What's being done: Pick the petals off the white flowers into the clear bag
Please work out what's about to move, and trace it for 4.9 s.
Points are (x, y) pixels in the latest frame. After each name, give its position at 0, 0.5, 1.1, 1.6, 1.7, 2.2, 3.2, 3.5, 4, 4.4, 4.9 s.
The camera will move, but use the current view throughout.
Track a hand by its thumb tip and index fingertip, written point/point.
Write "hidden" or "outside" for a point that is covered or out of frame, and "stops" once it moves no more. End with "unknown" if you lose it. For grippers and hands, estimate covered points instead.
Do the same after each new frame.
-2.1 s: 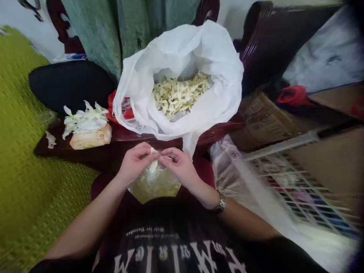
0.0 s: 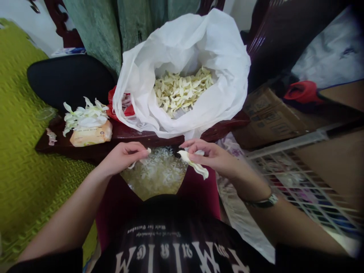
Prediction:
white flower: (191, 162) (172, 160) (164, 156) (164, 156) (165, 157) (185, 166) (176, 154) (183, 146) (164, 151) (177, 148) (166, 153)
left hand: (149, 154)/(148, 159) (160, 160)/(156, 162) (168, 150)/(168, 152) (167, 151)/(156, 156) (165, 157)/(154, 158) (151, 162)/(143, 159) (166, 157)/(153, 158) (156, 155)/(151, 147) (170, 148)/(160, 155) (165, 149)/(151, 153) (170, 159)/(148, 159)
right hand: (187, 157)/(191, 160) (170, 154)/(173, 157) (165, 151)/(167, 153) (165, 152)/(167, 154) (166, 154)/(169, 156) (180, 164)/(182, 166) (173, 146)/(172, 148) (184, 139)/(183, 141) (167, 149)/(167, 146) (175, 141)/(173, 145) (164, 152)/(167, 154)

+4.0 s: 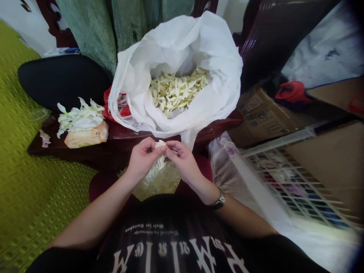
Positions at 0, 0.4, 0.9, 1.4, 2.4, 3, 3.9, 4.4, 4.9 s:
white flower: (161, 151) (173, 147) (162, 153) (173, 158) (162, 154) (167, 157) (163, 154) hidden hidden
left hand: (167, 147)/(156, 155) (162, 149)/(148, 153) (166, 158)/(145, 159) (159, 165)/(140, 161) (164, 145)/(159, 152) (166, 163)/(151, 161) (168, 145)/(160, 152) (166, 120)/(160, 115) (162, 109)/(164, 106)
right hand: (164, 149)/(164, 146) (171, 141)/(169, 145) (161, 151)/(163, 153) (171, 152)/(173, 153) (163, 149)/(167, 147) (166, 155)/(171, 156) (165, 150)/(165, 152) (173, 151)/(172, 143) (184, 158)/(177, 155)

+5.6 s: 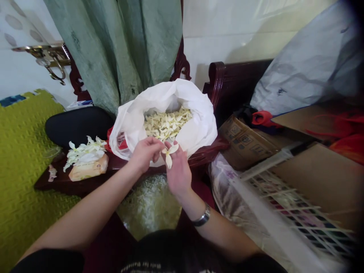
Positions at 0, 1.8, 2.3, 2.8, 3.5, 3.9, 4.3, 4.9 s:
white three-petal flower: (169, 152) hidden (162, 163) (158, 165) (159, 170) (159, 179) stops
left hand: (165, 145)/(159, 146) (160, 161)/(157, 136) (150, 160)/(150, 152) (151, 165)/(152, 162) (150, 174)/(155, 170) (151, 178)/(155, 178) (150, 174)/(150, 172) (151, 180)/(151, 176)
right hand: (183, 149)/(173, 142) (167, 153)/(155, 142) (165, 158)/(164, 145) (159, 170)/(160, 153) (158, 171)/(156, 165) (158, 178)/(155, 173) (161, 175)/(160, 168) (157, 179)/(154, 176)

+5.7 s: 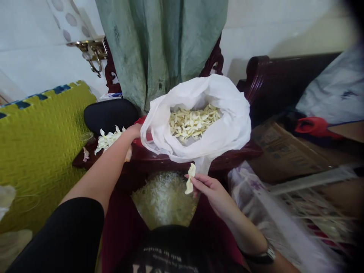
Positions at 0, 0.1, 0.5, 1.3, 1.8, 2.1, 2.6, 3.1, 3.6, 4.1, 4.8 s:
white three-petal flower: (190, 178) (191, 179) (192, 176) (180, 178) (181, 178) (183, 178) (184, 175) (182, 180) (176, 184) (186, 177) (178, 180)
right hand: (191, 178)/(185, 179) (191, 178)/(185, 179) (192, 175)/(185, 175) (181, 179)/(176, 179) (181, 177)/(177, 176) (184, 174)/(182, 174) (184, 173)/(183, 172) (180, 178)/(178, 177) (175, 184)/(172, 183) (183, 175)/(180, 176) (179, 178)/(176, 178)

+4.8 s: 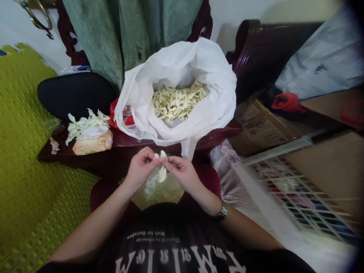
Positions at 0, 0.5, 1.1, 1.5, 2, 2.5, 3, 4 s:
white three-petal flower: (163, 165) (162, 166) (167, 164) (165, 166) (165, 160) (164, 160) (162, 158) (167, 158)
left hand: (162, 158)/(154, 164) (166, 160)/(164, 162) (163, 156)/(156, 160) (170, 159)/(170, 157) (169, 156)/(166, 156) (164, 153)/(162, 151) (164, 156)/(153, 162) (162, 152)/(157, 158)
right hand: (164, 162)/(161, 163) (163, 164)/(160, 165) (167, 161)/(164, 163) (164, 162)/(162, 163) (166, 158)/(164, 159) (163, 158)/(162, 159) (162, 158)/(161, 160) (167, 156)/(167, 158)

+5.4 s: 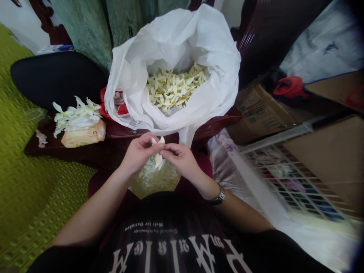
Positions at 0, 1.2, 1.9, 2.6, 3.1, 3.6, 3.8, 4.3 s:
white three-petal flower: (159, 151) (158, 151) (166, 146) (191, 136) (162, 148) (168, 149) (182, 139) (173, 148)
left hand: (165, 145)/(159, 148) (164, 144)/(155, 150) (161, 143)/(159, 144) (150, 139)/(148, 140) (162, 148)/(155, 150) (161, 149)/(155, 149) (153, 142)/(149, 144) (153, 143)/(150, 145)
right hand: (159, 152)/(158, 153) (159, 152)/(156, 152) (166, 144)/(167, 147) (184, 134)/(183, 137) (163, 146)/(158, 145) (170, 141)/(169, 143) (185, 134)/(181, 135) (174, 142)/(172, 145)

